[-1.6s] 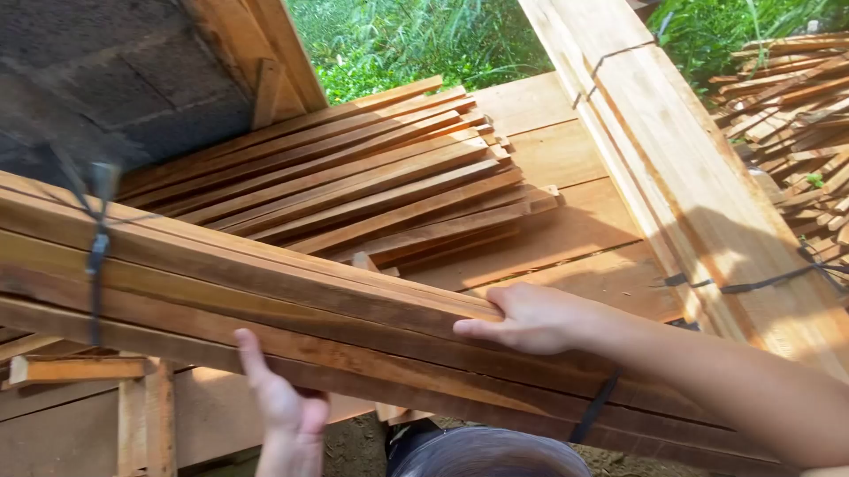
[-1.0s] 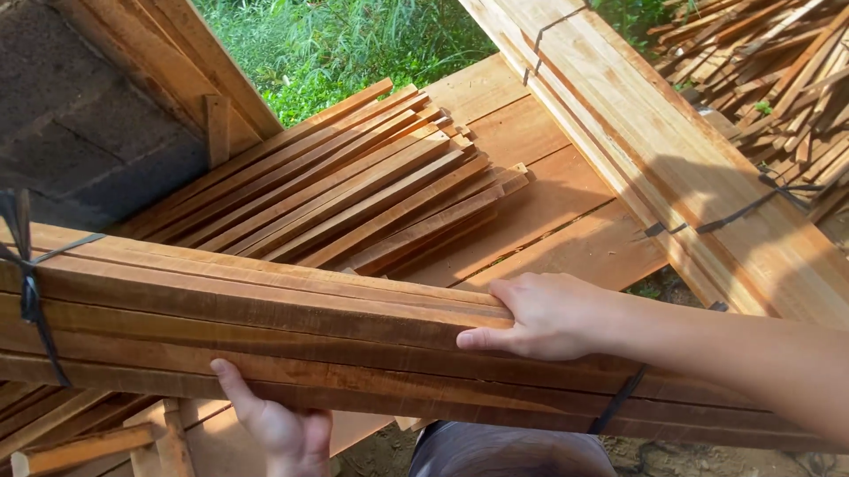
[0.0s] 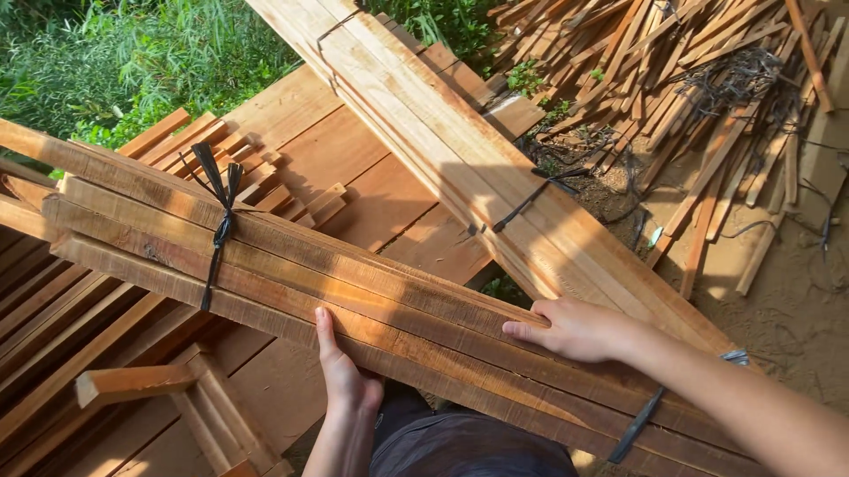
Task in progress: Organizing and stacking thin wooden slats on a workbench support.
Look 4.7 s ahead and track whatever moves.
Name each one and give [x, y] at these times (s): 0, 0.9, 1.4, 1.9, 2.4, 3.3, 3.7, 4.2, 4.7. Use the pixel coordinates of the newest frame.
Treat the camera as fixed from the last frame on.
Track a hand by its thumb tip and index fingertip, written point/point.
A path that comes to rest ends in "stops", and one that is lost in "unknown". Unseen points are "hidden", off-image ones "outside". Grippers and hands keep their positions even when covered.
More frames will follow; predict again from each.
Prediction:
tied bundle of brown wooden slats: [418, 325] [416, 157] [408, 142] [409, 141] [398, 143] [389, 134] [391, 132] [385, 133] [383, 124]
left hand: [318, 315]/[344, 304] [345, 107]/[360, 137] [364, 83]/[355, 129] [376, 139]/[365, 155] [366, 140]/[362, 144] [364, 126]/[357, 138] [361, 129]/[357, 135] [371, 156]/[361, 168] [389, 166]/[378, 180]
right hand: [509, 328]/[540, 330] [478, 174]/[507, 213] [455, 135]/[477, 181] [460, 145]/[482, 184] [449, 146]/[471, 182] [447, 137]/[459, 173] [447, 137]/[462, 174] [438, 150]/[455, 155] [439, 153]/[458, 157]

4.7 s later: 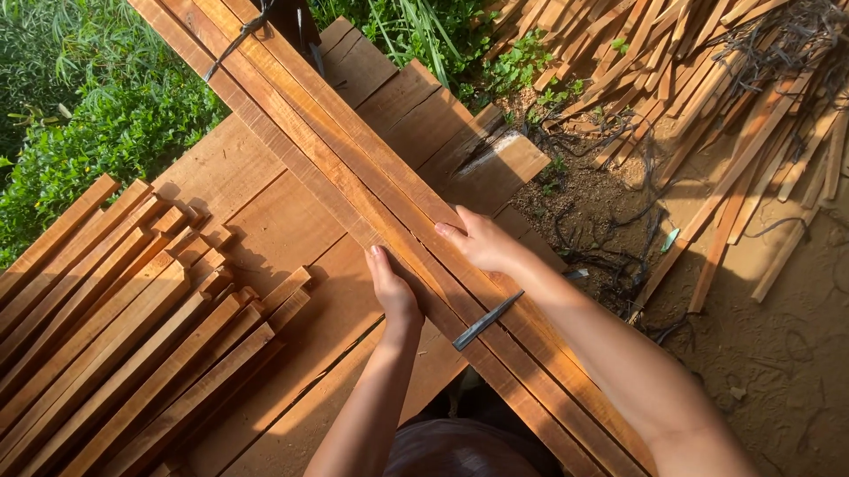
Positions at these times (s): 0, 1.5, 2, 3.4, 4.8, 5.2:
tied bundle of brown wooden slats: [365, 179] [436, 217] [449, 248] [423, 201] [410, 198] [414, 167]
left hand: [374, 243]/[362, 242] [554, 379]/[518, 349] [592, 440]/[553, 402] [366, 262]/[377, 258] [356, 211]/[370, 211] [432, 237]/[407, 204]
right hand: [438, 224]/[461, 212] [619, 326]/[607, 312] [660, 368]/[640, 353] [513, 252]/[522, 201] [458, 162]/[448, 166] [431, 275]/[451, 209]

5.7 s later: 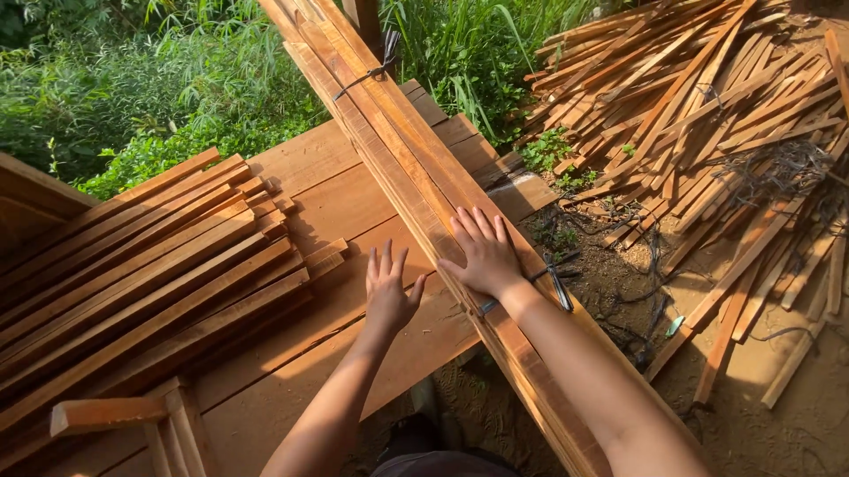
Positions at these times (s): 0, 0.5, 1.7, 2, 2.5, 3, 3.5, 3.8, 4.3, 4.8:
long golden-brown wooden slat: [119, 351] [119, 351] [119, 351] [119, 351] [119, 351] [94, 446] [106, 447] [105, 449] [95, 457] [48, 454]
thin brown wooden slat: hidden hidden outside outside outside outside outside outside outside [39, 473]
left hand: [425, 279]/[407, 251] [305, 338]/[273, 317] outside outside outside outside outside outside outside outside
right hand: [438, 264]/[452, 219] [370, 309]/[371, 264] outside/[5, 465] outside/[13, 462] outside/[35, 465] [79, 470]/[82, 428] [107, 464]/[98, 425] [102, 466]/[96, 425] [89, 469]/[86, 433] [28, 467]/[27, 445]

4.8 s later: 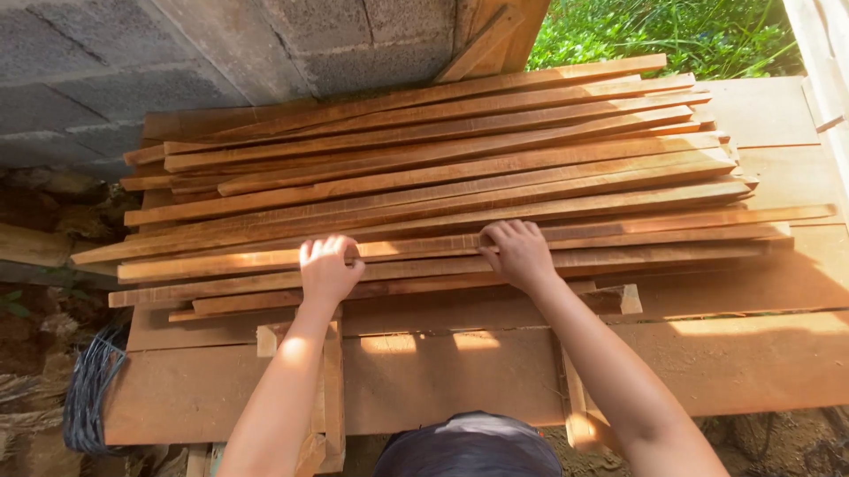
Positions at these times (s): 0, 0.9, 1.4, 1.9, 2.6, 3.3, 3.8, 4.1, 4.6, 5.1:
long golden-brown wooden slat: [471, 244] [462, 378] [444, 357] [449, 336] [453, 400] [446, 422] [446, 420] [453, 415] stops
left hand: [355, 262]/[353, 249] [412, 403]/[405, 378] [412, 345]/[407, 332] [414, 352]/[408, 331] [416, 416]/[403, 391] [397, 444]/[389, 418] [400, 441]/[393, 417] [405, 436]/[397, 415] stops
right hand: [479, 251]/[485, 232] [478, 389]/[484, 365] [473, 373]/[484, 350] [467, 350]/[479, 327] [468, 415]/[480, 392] [471, 436]/[483, 410] [467, 432]/[479, 411] [470, 430]/[480, 405] [472, 437]/[480, 406] [466, 426]/[478, 407]

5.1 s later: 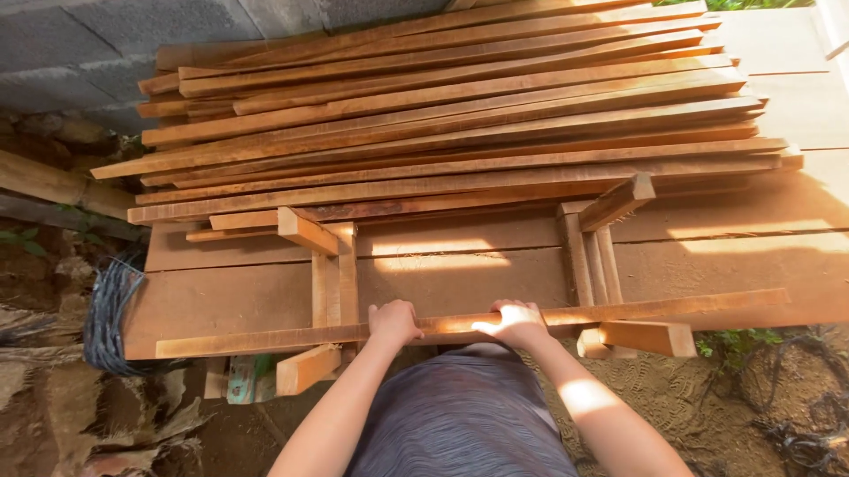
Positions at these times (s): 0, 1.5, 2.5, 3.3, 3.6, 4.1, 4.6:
reddish wooden slat with dark knot: [488, 197] [488, 197] [499, 183] [459, 137] [465, 235] [481, 247] [481, 278]
thin brown wooden slat: [462, 167] [454, 190] [421, 73] stops
wooden slat with saw marks: [456, 182] [454, 201] [435, 96] stops
left hand: [421, 337]/[413, 326] [397, 213]/[384, 187] [416, 214]/[412, 189] [369, 153]/[360, 129] [423, 254]/[408, 231] [431, 260]/[426, 247] [427, 292]/[423, 277]
right hand: [481, 327]/[491, 315] [493, 204]/[499, 175] [500, 196]/[505, 169] [509, 152]/[519, 117] [502, 244]/[508, 220] [484, 260]/[484, 241] [475, 286]/[481, 273]

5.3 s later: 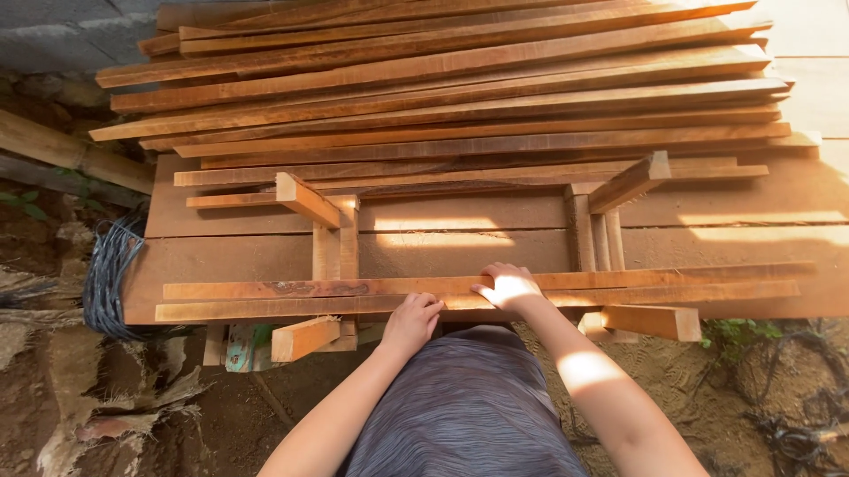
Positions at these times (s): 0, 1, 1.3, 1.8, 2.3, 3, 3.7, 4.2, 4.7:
long golden-brown wooden slat: [475, 302] [472, 302] [473, 302] [473, 300] [462, 278] [478, 236] [478, 236] [483, 237] [479, 254]
reddish wooden slat with dark knot: [484, 284] [484, 280] [485, 281] [484, 282] [495, 285] [495, 285] [492, 294] stops
left hand: [436, 316]/[441, 307] [435, 319]/[439, 313] [433, 317]/[438, 299] [414, 303]/[428, 285] [417, 294]/[430, 269] [431, 275]/[431, 260] [432, 308]/[425, 290] stops
right hand: [474, 287]/[482, 277] [462, 286]/[468, 273] [460, 304]/[469, 268] [479, 313]/[477, 284] [481, 299]/[490, 269] [484, 265]/[491, 249] [499, 305]/[510, 282] [460, 257]/[470, 228] [465, 273]/[473, 246]

